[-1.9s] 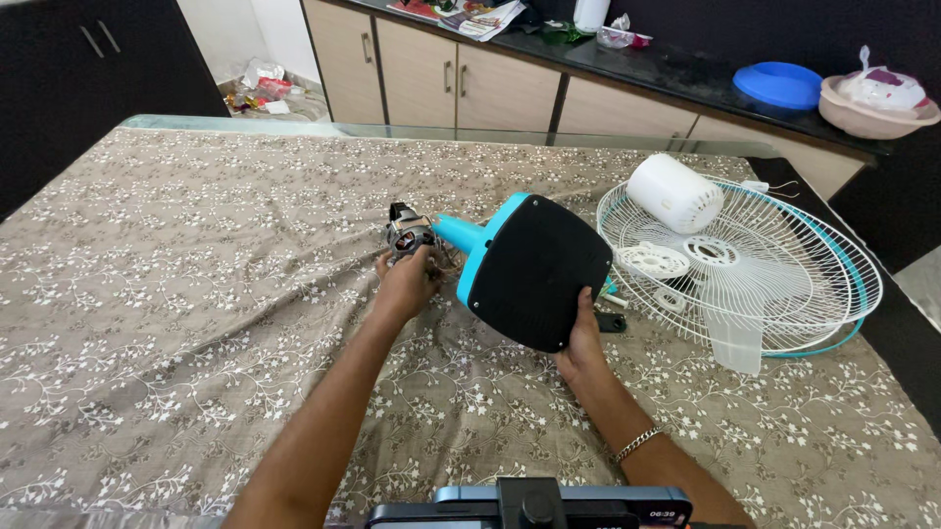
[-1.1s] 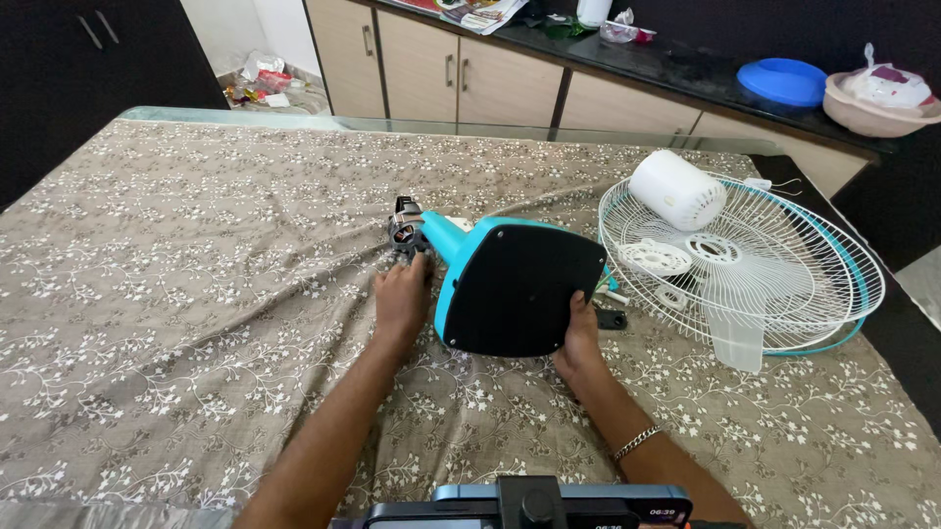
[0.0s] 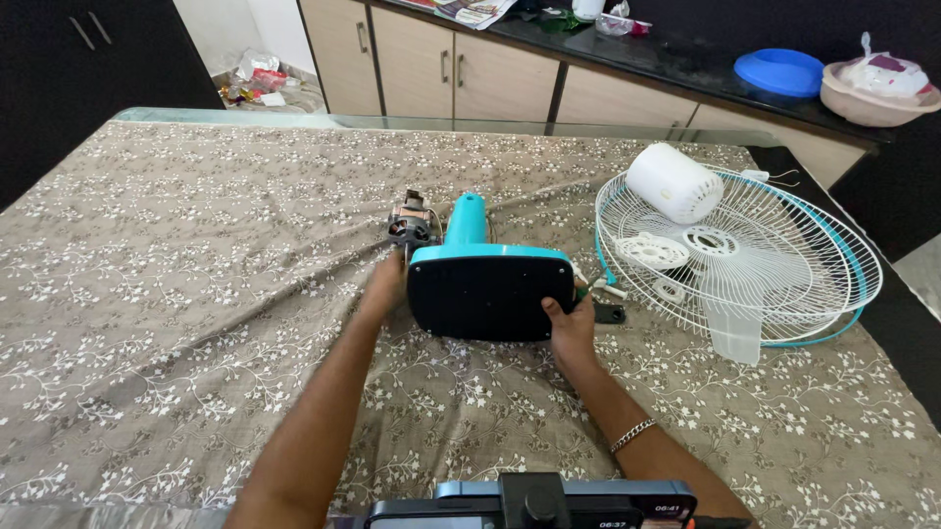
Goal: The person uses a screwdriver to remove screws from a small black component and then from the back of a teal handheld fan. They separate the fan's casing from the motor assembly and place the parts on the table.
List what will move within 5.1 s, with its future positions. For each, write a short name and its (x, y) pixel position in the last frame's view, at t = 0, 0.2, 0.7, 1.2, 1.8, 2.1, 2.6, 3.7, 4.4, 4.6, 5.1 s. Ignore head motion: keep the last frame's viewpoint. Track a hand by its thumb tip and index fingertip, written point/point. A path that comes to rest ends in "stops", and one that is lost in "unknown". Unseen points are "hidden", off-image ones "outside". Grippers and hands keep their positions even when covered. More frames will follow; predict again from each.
teal fan base with black bottom plate: (490, 289) (486, 289) (492, 277) (506, 270) (514, 263) (512, 265) (516, 265) (516, 265) (507, 267) stops
green-handled screwdriver: (582, 291) (580, 289) (585, 285) (552, 277) (521, 280) (489, 286) (479, 285) (466, 282) (447, 269) (439, 266) (446, 269)
left hand: (414, 262)/(407, 257) (400, 262)/(393, 249) (448, 280)/(425, 234) (473, 288)/(437, 233) (482, 260)/(465, 222) (466, 270)/(443, 229) (465, 274)/(446, 237) (463, 275)/(445, 238) (445, 265)/(439, 238) stops
right hand: (546, 297)/(560, 284) (544, 298)/(552, 284) (526, 300)/(580, 275) (557, 289)/(550, 281) (508, 284)/(512, 265) (476, 296)/(483, 279) (470, 292)/(478, 284) (461, 296)/(472, 302) (451, 298)/(436, 286) (441, 310)/(420, 298) (447, 312)/(421, 298)

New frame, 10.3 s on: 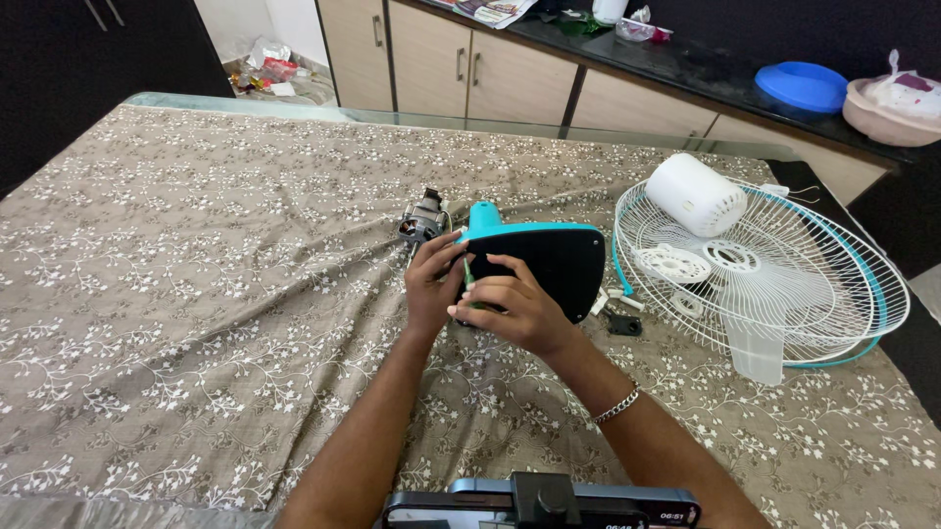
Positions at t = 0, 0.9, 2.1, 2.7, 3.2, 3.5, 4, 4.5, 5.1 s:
teal fan base with black bottom plate: (529, 270) (526, 270) (530, 267) (524, 271) (507, 272) (506, 270) (514, 276) stops
green-handled screwdriver: (469, 276) (541, 294) (566, 305) (628, 286) (593, 309) (609, 291) (642, 280) (599, 294) (602, 295)
left hand: (466, 259)/(466, 242) (470, 250)/(461, 243) (546, 311)/(547, 293) (498, 284)/(462, 247) (480, 281)/(443, 244) (480, 282)/(432, 242) (554, 260)/(563, 220) (576, 267)/(578, 232) (581, 257)/(582, 239)
right hand: (466, 317)/(459, 309) (520, 293)/(526, 286) (545, 305)/(540, 304) (609, 282)/(607, 276) (587, 313)/(585, 302) (596, 290)/(595, 284) (627, 278)/(627, 275) (588, 294)/(595, 285) (588, 290)/(597, 280)

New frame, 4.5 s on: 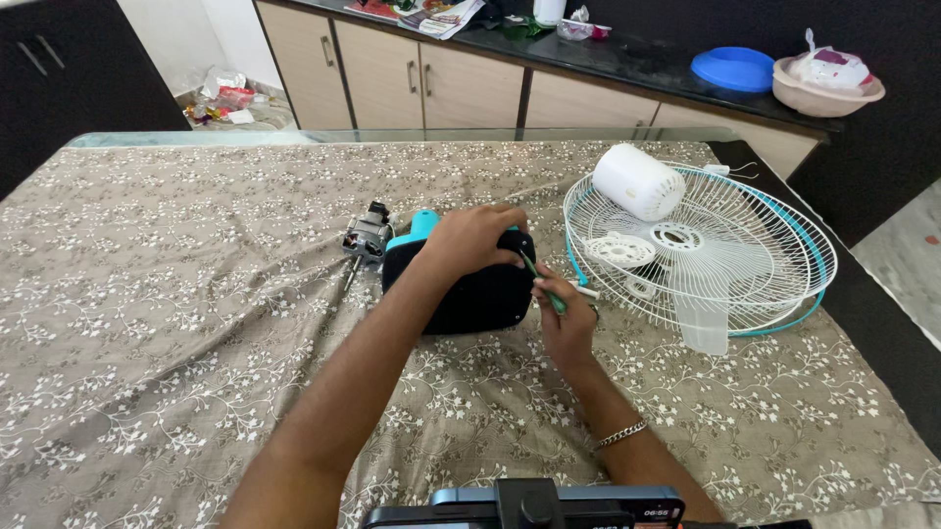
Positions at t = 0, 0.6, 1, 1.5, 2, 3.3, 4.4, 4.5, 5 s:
green-handled screwdriver: (547, 289) (550, 290) (548, 289) (538, 271) (539, 270) (537, 277) (531, 266) (531, 263) (536, 271)

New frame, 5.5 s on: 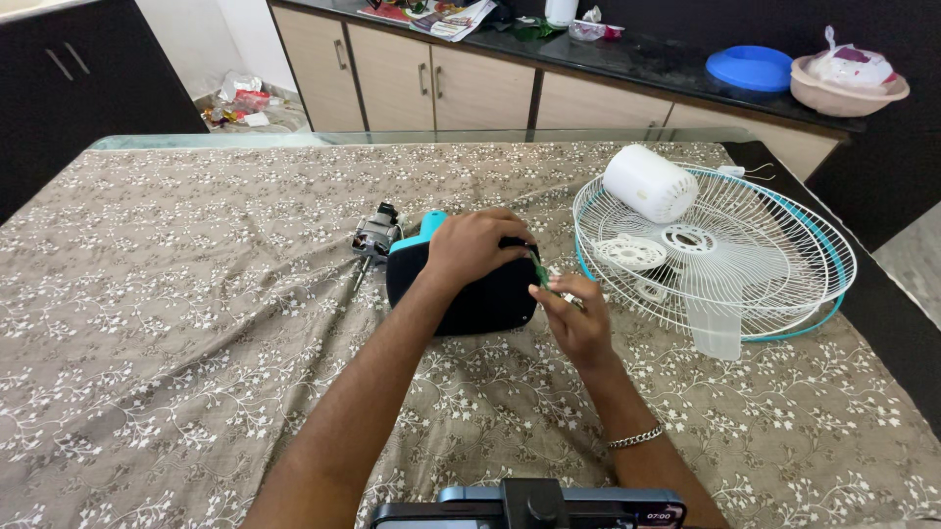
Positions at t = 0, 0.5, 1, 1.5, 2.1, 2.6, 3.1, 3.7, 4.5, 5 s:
teal fan base with black bottom plate: (463, 282) (463, 283) (464, 282) (465, 282) (465, 280) (467, 280) (467, 274) (467, 274) (465, 278) (465, 230)
green-handled screwdriver: (541, 273) (537, 266) (540, 268) (543, 289) (579, 276) (578, 274) (570, 270) (571, 298) (588, 274) (518, 281)
left hand: (527, 255)/(528, 242) (528, 254)/(528, 240) (527, 253)/(529, 240) (523, 255)/(529, 242) (530, 259)/(531, 236) (534, 253)/(525, 243) (545, 278)/(549, 272) (530, 302)/(509, 279) (430, 304)/(411, 275) (427, 274)/(433, 267)
right hand: (535, 295)/(536, 288) (539, 293)/(534, 283) (547, 295)/(543, 283) (539, 297)/(543, 272) (568, 276)/(561, 274) (563, 272)/(562, 275) (560, 277)/(549, 274) (559, 308)/(557, 305) (580, 271)/(565, 279) (512, 289)/(506, 281)

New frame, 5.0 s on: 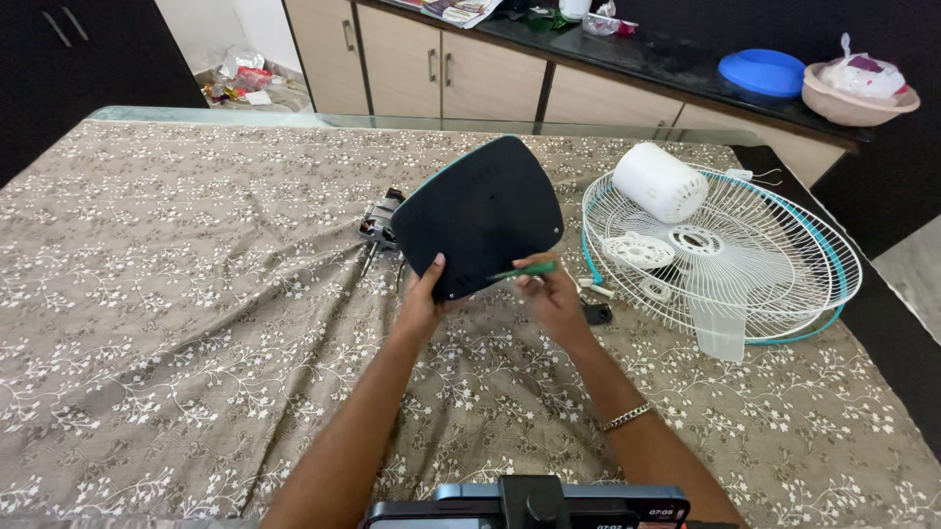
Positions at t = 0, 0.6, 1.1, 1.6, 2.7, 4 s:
green-handled screwdriver: (529, 270) (503, 292) (505, 300) (488, 312) (468, 303) (465, 307)
right hand: (523, 278)/(517, 270) (490, 295)/(491, 287) (485, 302)/(496, 293) (473, 313)/(484, 291) (474, 324)/(474, 299) (466, 328)/(461, 315)

